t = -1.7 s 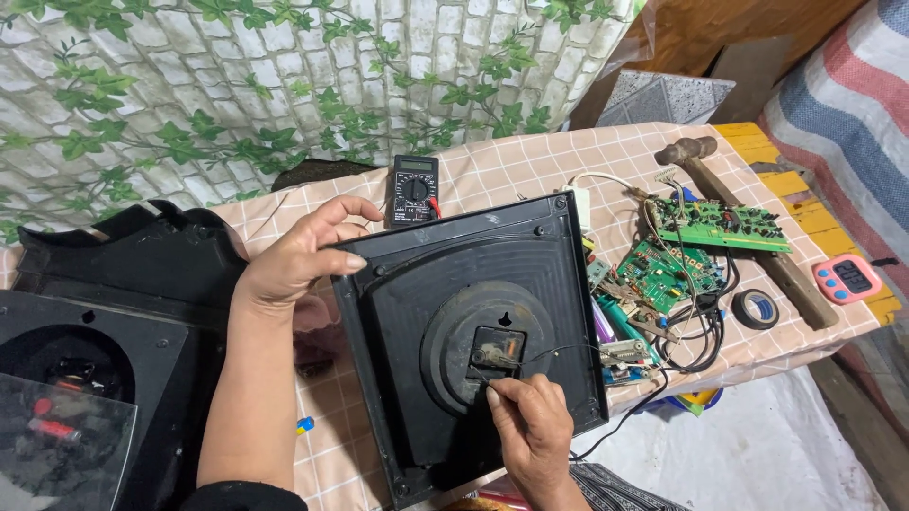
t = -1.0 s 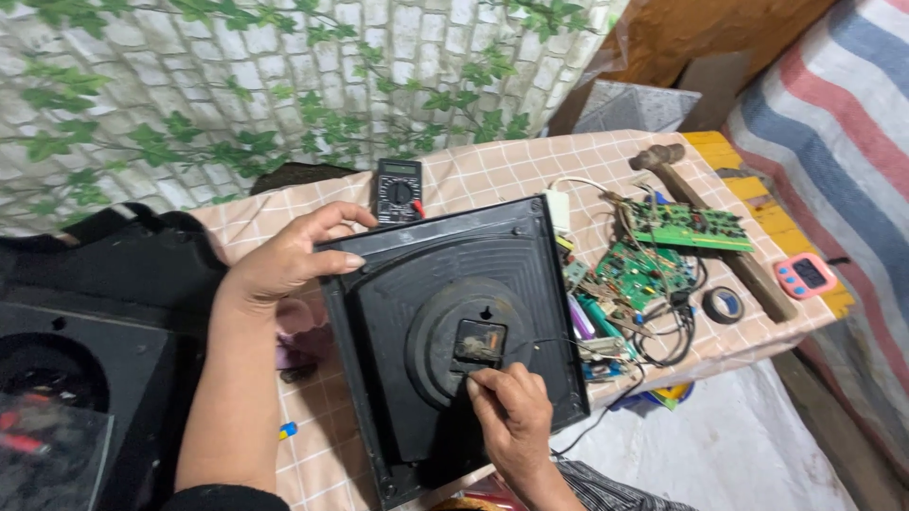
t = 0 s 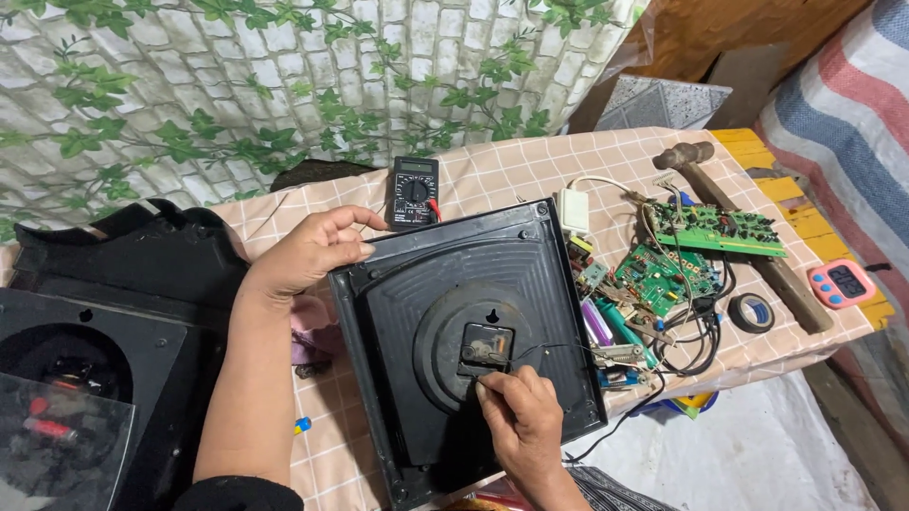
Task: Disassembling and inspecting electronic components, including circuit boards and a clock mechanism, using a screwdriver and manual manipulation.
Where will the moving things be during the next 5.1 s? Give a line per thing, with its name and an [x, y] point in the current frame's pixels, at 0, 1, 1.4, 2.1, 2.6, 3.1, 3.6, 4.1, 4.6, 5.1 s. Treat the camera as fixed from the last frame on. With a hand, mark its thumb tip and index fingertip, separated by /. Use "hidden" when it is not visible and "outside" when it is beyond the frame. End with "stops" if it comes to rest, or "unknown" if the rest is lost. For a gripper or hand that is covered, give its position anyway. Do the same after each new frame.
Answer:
left hand: [370, 247]/[387, 231] [383, 264]/[381, 253] [391, 268]/[383, 245] [438, 336]/[447, 340] [451, 357]/[443, 361] [452, 346]/[442, 346] [430, 349]/[418, 350] [440, 334]/[433, 342] [432, 341]/[421, 340] [434, 338]/[426, 342]
right hand: [481, 388]/[481, 385] [476, 381]/[473, 378] [470, 377]/[467, 376] [465, 368]/[462, 367] [473, 367]/[472, 366] [487, 359]/[484, 368] [480, 363]/[485, 361] [469, 360]/[471, 367] [480, 374]/[480, 360] [478, 370]/[484, 364]

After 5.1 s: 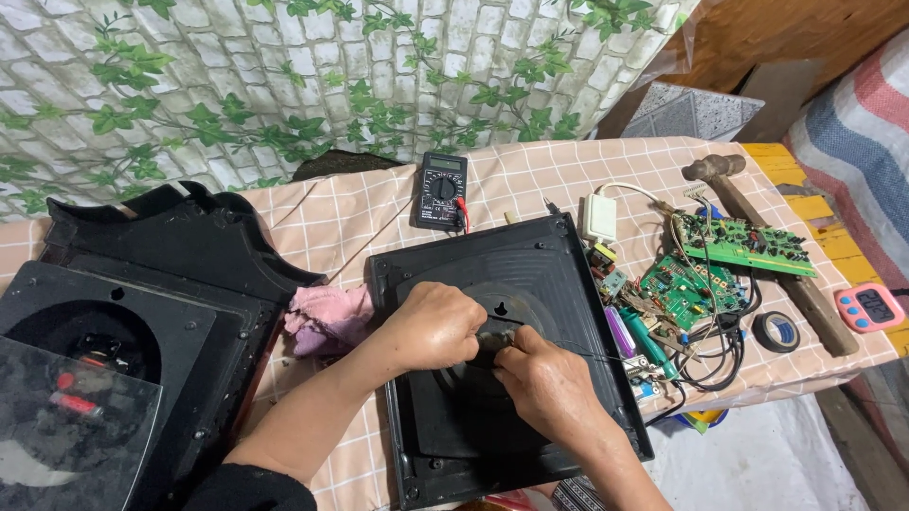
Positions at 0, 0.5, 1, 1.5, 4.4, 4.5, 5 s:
thin black twisted wire: [574, 355] [577, 355] [569, 354] [564, 351] [554, 357] [553, 356] [575, 357]
left hand: [460, 338]/[452, 341] [456, 334]/[457, 343] [454, 334]/[454, 343] [455, 332]/[452, 340] [438, 344]/[436, 356] [432, 344]/[436, 353] [439, 339]/[441, 354]
right hand: [501, 372]/[507, 367] [501, 363]/[510, 370] [495, 349]/[500, 360] [496, 362]/[503, 369] [553, 486]/[545, 458] [535, 443]/[526, 414] [524, 366]/[500, 353]

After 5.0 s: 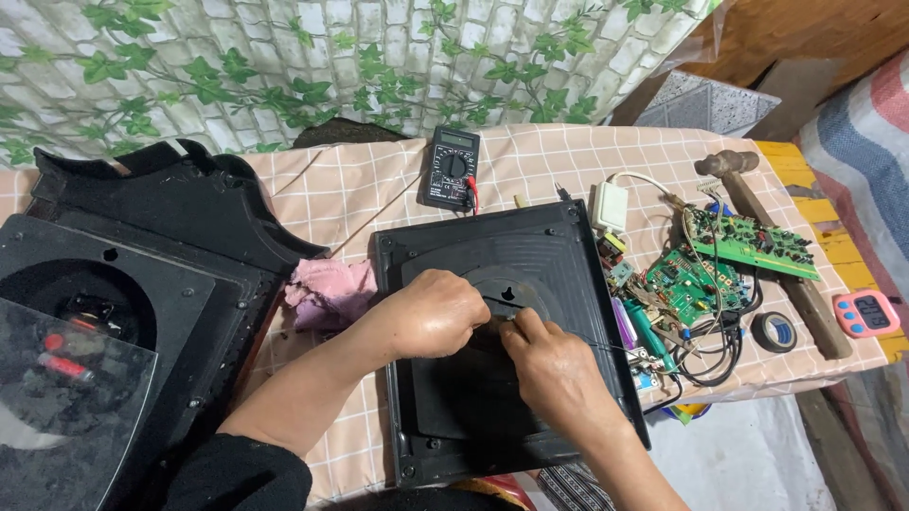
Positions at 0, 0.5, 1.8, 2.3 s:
thin black twisted wire: [585, 343] [563, 342] [575, 350] [577, 351]
left hand: [448, 318]/[449, 333] [476, 327]/[460, 332] [552, 345]/[546, 351] [554, 342]/[559, 343]
right hand: [532, 350]/[509, 336] [551, 376]/[552, 358] [549, 363]/[547, 360] [553, 364]/[554, 373]

